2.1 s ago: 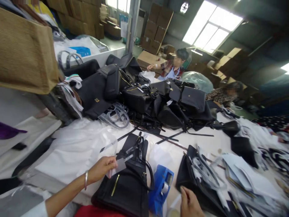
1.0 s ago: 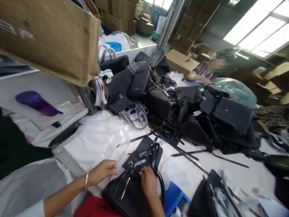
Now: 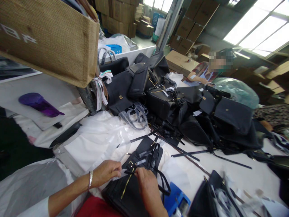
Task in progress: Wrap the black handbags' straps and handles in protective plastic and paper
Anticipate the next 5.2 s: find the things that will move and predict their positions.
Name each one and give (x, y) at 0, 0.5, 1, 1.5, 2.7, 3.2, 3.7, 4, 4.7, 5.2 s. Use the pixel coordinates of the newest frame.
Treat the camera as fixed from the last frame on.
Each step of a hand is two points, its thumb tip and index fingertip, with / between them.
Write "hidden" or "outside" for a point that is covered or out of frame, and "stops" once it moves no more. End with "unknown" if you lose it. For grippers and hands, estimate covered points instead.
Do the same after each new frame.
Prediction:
black handbag with gold zipper and buckles: (134, 181) (134, 181) (134, 179) (136, 178) (138, 178) (141, 180) (141, 186) (140, 184) (137, 179) (136, 177)
short clear plastic sleeve: (120, 174) (120, 177) (122, 172) (121, 176) hidden (142, 183) (143, 163) (148, 159) (149, 154) (149, 154)
left hand: (120, 174)/(119, 175) (122, 177)/(121, 178) (122, 172)/(122, 176) (120, 180)/(132, 166) unknown
right hand: (139, 174)/(137, 176) (133, 175)/(131, 177) (139, 177)/(137, 179) (142, 175)/(142, 181) (139, 181)/(140, 187) (141, 187)/(142, 182) (152, 168)/(150, 171) (149, 161)/(147, 160) (154, 158)/(153, 154) (129, 162)/(132, 164)

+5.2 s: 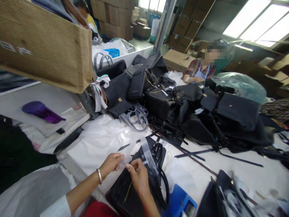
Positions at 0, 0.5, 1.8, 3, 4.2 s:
short clear plastic sleeve: (124, 162) (111, 148) (131, 175) (130, 175) (128, 178)
left hand: (124, 155)/(121, 163) (111, 146)/(110, 153) (135, 177)/(130, 176) (131, 180)/(133, 175) (131, 181)/(132, 179)
right hand: (130, 165)/(133, 167) (128, 164)/(129, 168) (146, 173)/(145, 172) (149, 182)/(146, 180) (144, 187)/(141, 186)

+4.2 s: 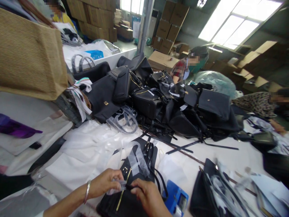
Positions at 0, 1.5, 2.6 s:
short clear plastic sleeve: (118, 184) (147, 175) (149, 175)
left hand: (121, 188)/(122, 185) (147, 172)/(148, 175) (150, 174)/(149, 173)
right hand: (135, 191)/(132, 191) (151, 179)/(151, 172) (150, 178)/(150, 175)

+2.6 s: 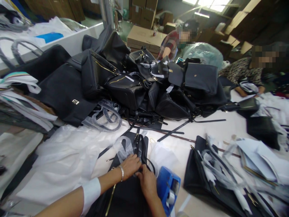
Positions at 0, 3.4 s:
black handbag with gold zipper and buckles: (124, 186) (136, 144)

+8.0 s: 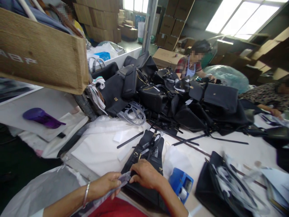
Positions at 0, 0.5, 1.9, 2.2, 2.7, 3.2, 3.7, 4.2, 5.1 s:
black handbag with gold zipper and buckles: (144, 169) (146, 170) (147, 170) (148, 169) (149, 168) (151, 174) (153, 192) (146, 198) (148, 179)
long clear plastic sleeve: (106, 194) (110, 194) (139, 197) (140, 197) (126, 193) (111, 212) outside outside outside
left hand: (124, 182)/(123, 186) (126, 187)/(123, 190) (143, 190)/(140, 201) (149, 197)/(145, 204) (133, 183)/(126, 191) (125, 188)/(122, 198) outside outside (123, 191)/(120, 199)
right hand: (131, 179)/(132, 175) (137, 177)/(138, 177) (147, 201)/(140, 182) (148, 201)/(140, 185) (150, 187)/(151, 184) (144, 195)/(148, 191) (136, 211)/(132, 211) outside (135, 197)/(135, 189)

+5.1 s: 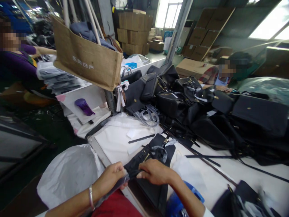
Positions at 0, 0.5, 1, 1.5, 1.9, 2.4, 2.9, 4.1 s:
black handbag with gold zipper and buckles: (151, 170) (153, 168) (153, 165) (156, 163) (158, 163) (158, 160) (156, 159) (159, 158)
long clear plastic sleeve: (113, 189) (124, 171) (124, 170) (129, 167) (126, 170) (130, 166) (132, 164) (137, 158)
left hand: (128, 170)/(125, 176) (132, 161)/(128, 168) (134, 158)/(131, 163) (138, 159)/(132, 163) (138, 158)/(134, 162) (139, 157)/(135, 161) (144, 156)/(140, 158) (147, 152)/(147, 156)
right hand: (138, 179)/(138, 175) (143, 169)/(146, 171) (141, 165)/(143, 163) (143, 162)/(144, 164) (148, 164)/(147, 161) (145, 161)/(144, 159) (147, 158)/(146, 157) (152, 154)/(151, 155)

